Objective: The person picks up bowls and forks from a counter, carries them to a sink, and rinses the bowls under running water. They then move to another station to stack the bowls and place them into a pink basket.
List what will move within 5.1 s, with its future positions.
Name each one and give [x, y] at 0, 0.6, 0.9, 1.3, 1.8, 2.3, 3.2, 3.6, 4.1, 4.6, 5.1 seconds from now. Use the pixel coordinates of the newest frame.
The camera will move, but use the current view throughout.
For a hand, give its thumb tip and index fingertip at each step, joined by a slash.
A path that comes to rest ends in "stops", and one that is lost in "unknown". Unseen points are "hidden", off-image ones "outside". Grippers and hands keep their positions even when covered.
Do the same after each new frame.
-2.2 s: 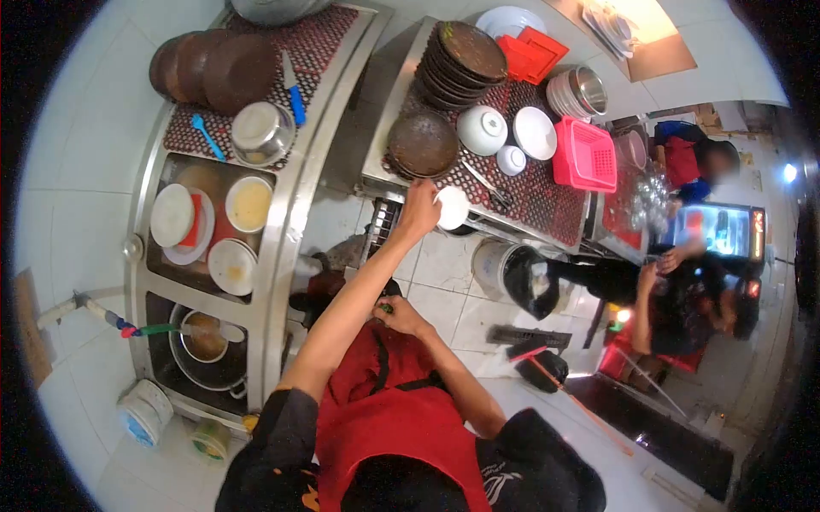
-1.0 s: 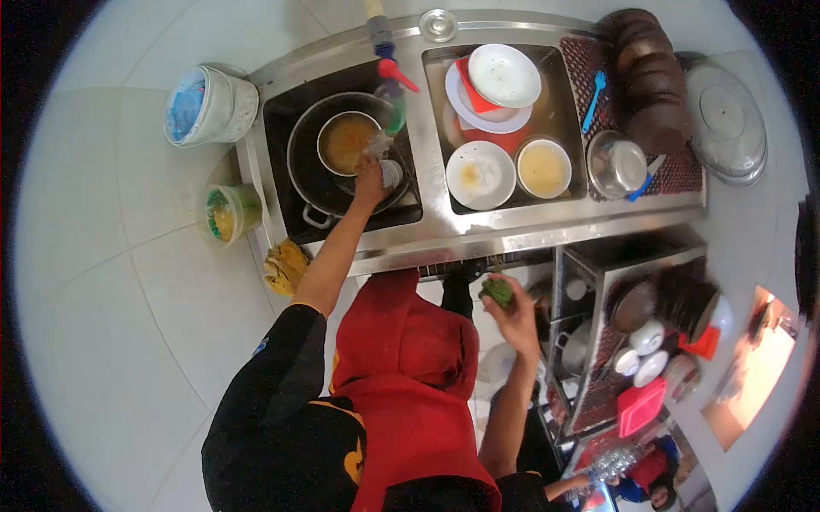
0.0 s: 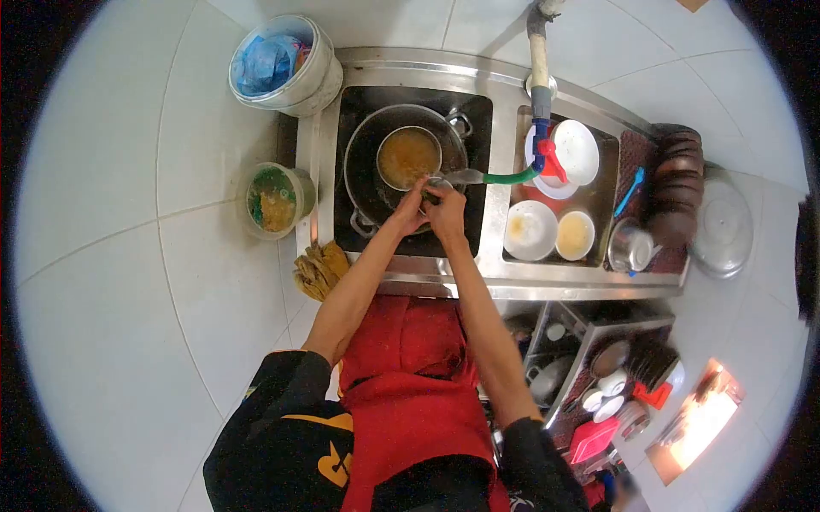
green scouring sponge: [432, 196] [430, 196] hidden hidden hidden hidden [443, 239] [447, 230] [451, 219] [455, 209] [493, 211]
small lavender-white bowl: [436, 191] [421, 217] [426, 185] [439, 183] [458, 181] [487, 254] [502, 264] stops
small lavender-white bowl: hidden hidden hidden hidden [441, 204] [443, 199] [431, 194] [430, 190] [424, 195] [428, 217] [451, 204]
left hand: [426, 176]/[436, 180] [430, 193]/[425, 192] [431, 176]/[424, 170] [440, 177]/[439, 181] [456, 178]/[464, 170] [435, 207]/[448, 180] [428, 181]/[428, 184] [422, 186]/[434, 188] [416, 185]/[425, 193] [425, 194]/[422, 208] [436, 195]/[448, 209]
right hand: [430, 204]/[429, 189] [422, 203]/[426, 182] [434, 187]/[445, 201] [438, 197]/[440, 200] [460, 221]/[467, 230] [497, 263]/[505, 259] [446, 238]/[442, 228] [423, 201]/[421, 200] [419, 209]/[419, 204] [443, 217]/[452, 201] [454, 212]/[463, 217]

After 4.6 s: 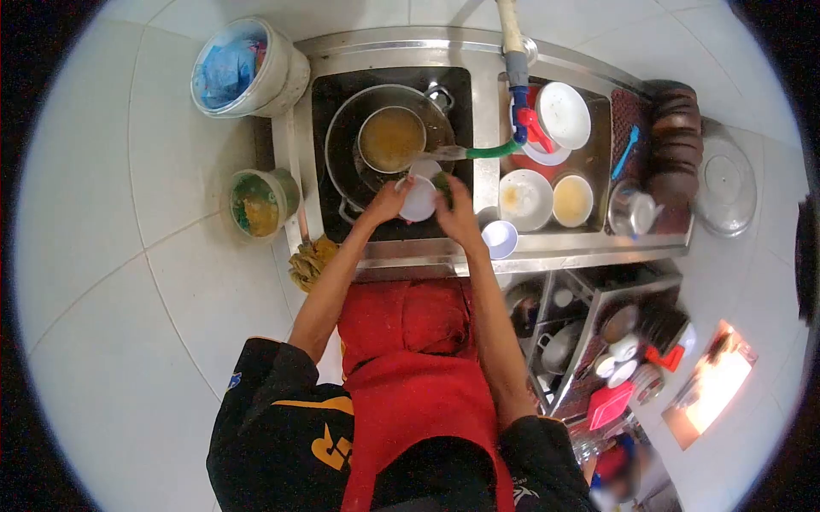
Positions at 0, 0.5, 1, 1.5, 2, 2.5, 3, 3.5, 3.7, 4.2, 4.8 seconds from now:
green scouring sponge: [442, 188] [482, 185] [515, 184] [503, 215] [412, 187] [405, 194] [417, 191] [503, 213] [524, 193] [533, 219] [415, 193]
small lavender-white bowl: [416, 198] [438, 183] [486, 185] [489, 184] [489, 184] [489, 184] [489, 184] [489, 184] [489, 184] hidden hidden
small lavender-white bowl: [427, 169] [429, 171] [431, 173] [426, 173] [418, 182] [415, 184] [419, 222] [469, 216] [495, 199] [489, 189] [489, 189]
left hand: [410, 176]/[410, 190] [421, 175]/[436, 187] [434, 192]/[424, 160] [430, 183]/[416, 158] [402, 173]/[421, 174] [394, 168]/[414, 173] [427, 204]/[423, 194] [432, 223]/[433, 195] [424, 191]/[417, 161] [425, 194]/[423, 163] [401, 170]/[417, 172]
right hand: [430, 198]/[438, 180] [441, 192]/[452, 194] [496, 191]/[513, 190] [486, 216]/[493, 215] [412, 200]/[415, 184] [413, 197]/[420, 184] [423, 202]/[421, 186] [482, 218]/[495, 211] [508, 204]/[520, 200] [512, 219]/[523, 231] [415, 201]/[420, 194]

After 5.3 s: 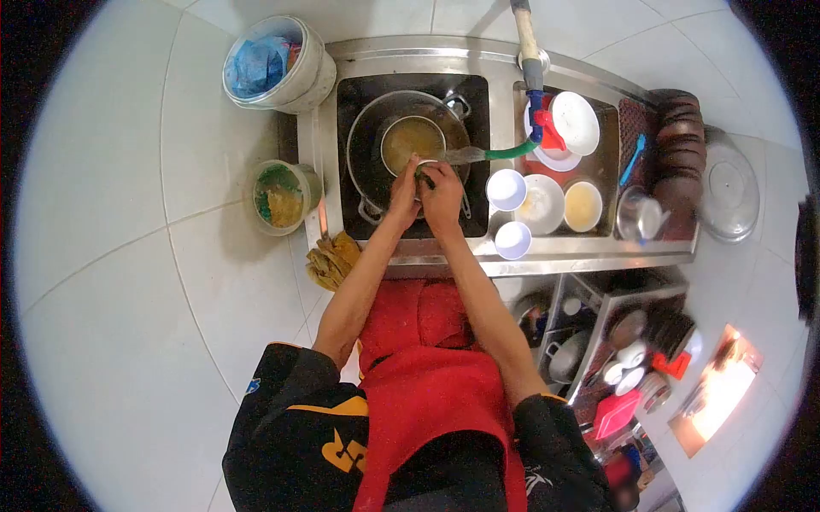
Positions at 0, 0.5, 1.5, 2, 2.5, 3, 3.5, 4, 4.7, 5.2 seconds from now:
green scouring sponge: [424, 178] [439, 168] [476, 218] [495, 246] [437, 182] [420, 184] [272, 187] stops
small cream bowl: [429, 173] [423, 192] [506, 193] [507, 190] [507, 190] [507, 190] [507, 190] [507, 190] [469, 182] [448, 158]
small cream bowl: hidden hidden [443, 188] [447, 184] [440, 180] [425, 173] [445, 161] [436, 154] [443, 173] [427, 158]
left hand: [410, 158]/[424, 164] [425, 170]/[420, 167] [444, 204]/[437, 172] [459, 183]/[439, 171] [421, 173]/[434, 174] [410, 164]/[423, 162] [428, 146]/[441, 150] [435, 148]/[437, 148] [439, 154]/[451, 157] [430, 142]/[439, 142]
right hand: [419, 180]/[423, 169] [439, 186]/[444, 168] [510, 201]/[516, 214] [496, 227]/[498, 237] [432, 202]/[423, 189] [414, 199]/[422, 192] [332, 188]/[335, 168] [447, 148]/[445, 143] [478, 178]/[484, 180] [440, 169]/[456, 149]

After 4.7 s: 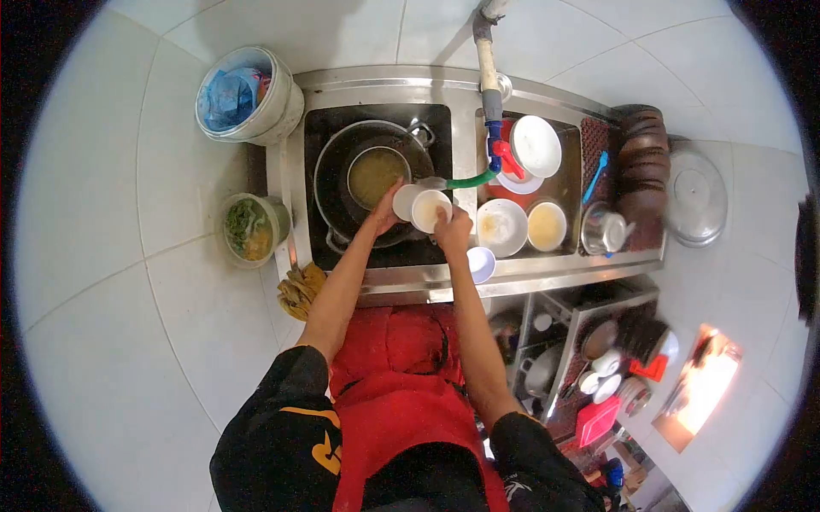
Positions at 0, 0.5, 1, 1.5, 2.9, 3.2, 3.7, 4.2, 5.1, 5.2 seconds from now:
small lavender-white bowl: [479, 265] [479, 265] [479, 265] [479, 265] [479, 265] [479, 265] [451, 237] [422, 189] [436, 192] [436, 196]
small cream bowl: [432, 211] [412, 188] [413, 189] [417, 191] [426, 196] [426, 195] [421, 201] [411, 183] hidden hidden
small cream bowl: [407, 202] [391, 189] [391, 184] [396, 187] [402, 182] [402, 186] [403, 198] [398, 176] [411, 170] [412, 171]
left hand: [403, 184]/[415, 186] [394, 173]/[403, 172] [408, 183]/[407, 170] [407, 180]/[407, 171] [415, 188]/[420, 170] [411, 196]/[419, 176] [406, 189]/[414, 185] [420, 188]/[412, 166] [426, 197]/[432, 163] [427, 197]/[432, 166]
right hand: [441, 207]/[447, 208] [404, 199]/[420, 178] [399, 192]/[413, 171] [403, 196]/[416, 172] [415, 188]/[428, 186] [417, 192]/[429, 188] [437, 241]/[467, 218] [429, 172]/[422, 172] [436, 188]/[427, 179] [438, 189]/[425, 179]

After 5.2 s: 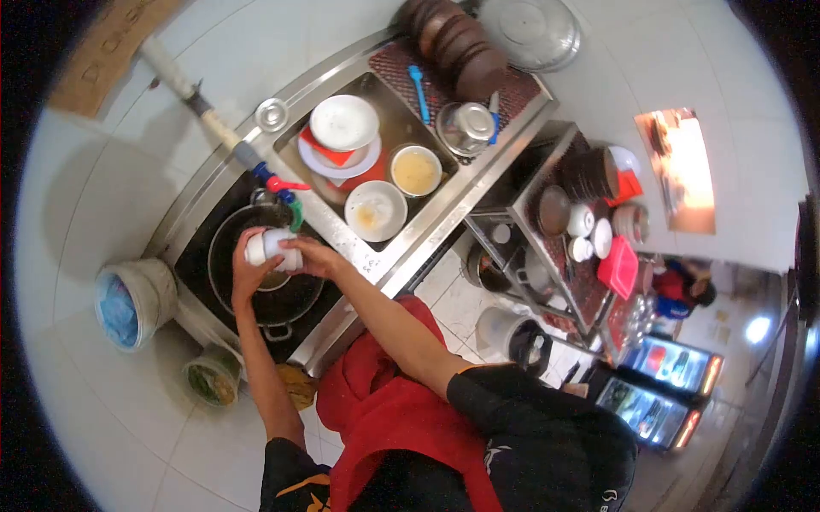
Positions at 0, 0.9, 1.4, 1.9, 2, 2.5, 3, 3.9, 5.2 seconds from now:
small lavender-white bowl: [287, 250] [308, 260] [284, 304] [274, 318] [276, 321] [281, 342] [284, 358] [268, 346] [573, 346]
small cream bowl: [256, 250] [277, 249] [254, 306] [242, 317] [244, 319] [228, 342] [229, 346] [231, 354] [558, 338]
left hand: [281, 258]/[264, 232] [284, 249]/[278, 233] [286, 328]/[266, 284] [281, 344]/[255, 303] [282, 348]/[257, 304] [279, 363]/[238, 319] [262, 383]/[276, 330] [248, 342]/[221, 311] [565, 363]/[587, 332]
right hand: [284, 243]/[275, 241] [297, 268]/[310, 243] [273, 299]/[256, 289] [268, 292]/[243, 298] [269, 298]/[245, 301] [250, 341]/[252, 284] [281, 326]/[297, 252] [277, 390]/[238, 334] [560, 332]/[544, 309]

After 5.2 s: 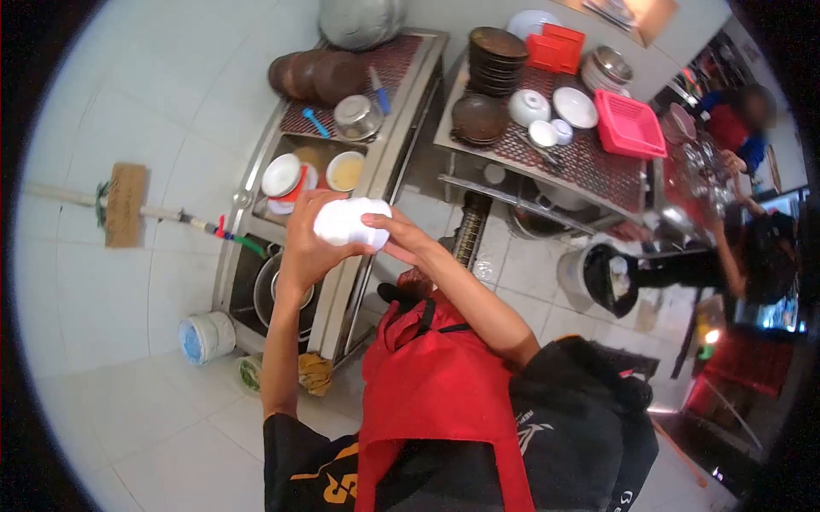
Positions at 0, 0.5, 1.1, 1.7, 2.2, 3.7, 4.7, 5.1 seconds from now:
small lavender-white bowl: [372, 223] [550, 206] [588, 91] [484, 120] [490, 119] hidden hidden hidden
small cream bowl: [332, 223] [535, 186] [562, 81] hidden hidden hidden hidden hidden
small white bowl: [543, 133] [543, 133] [543, 133] [543, 133] [543, 133] [539, 172] [470, 142] [469, 138]
small lavender-white bowl: [561, 131] [561, 131] [561, 129] [561, 128] [583, 132] hidden hidden hidden
large white ceramic bowl: [529, 108] [529, 108] [529, 108] [529, 108] [529, 108] [529, 108] [540, 117] [544, 121]
metal forks and spoons: [543, 154] [543, 154] [543, 154] [543, 154] [543, 154] [559, 142] [539, 133] [539, 133]
left hand: [367, 245]/[342, 199] [550, 225]/[556, 172] [557, 76]/[579, 92] [468, 100]/[495, 114] [470, 102]/[499, 117] [566, 143]/[573, 153] [451, 112]/[488, 122] [466, 105]/[491, 113]
right hand: [363, 218]/[349, 208] [552, 203]/[529, 184] [565, 95]/[599, 77] [555, 123]/[581, 132] [588, 130]/[588, 129] [581, 144]/[588, 145] [530, 122]/[552, 101] [535, 112]/[569, 120]

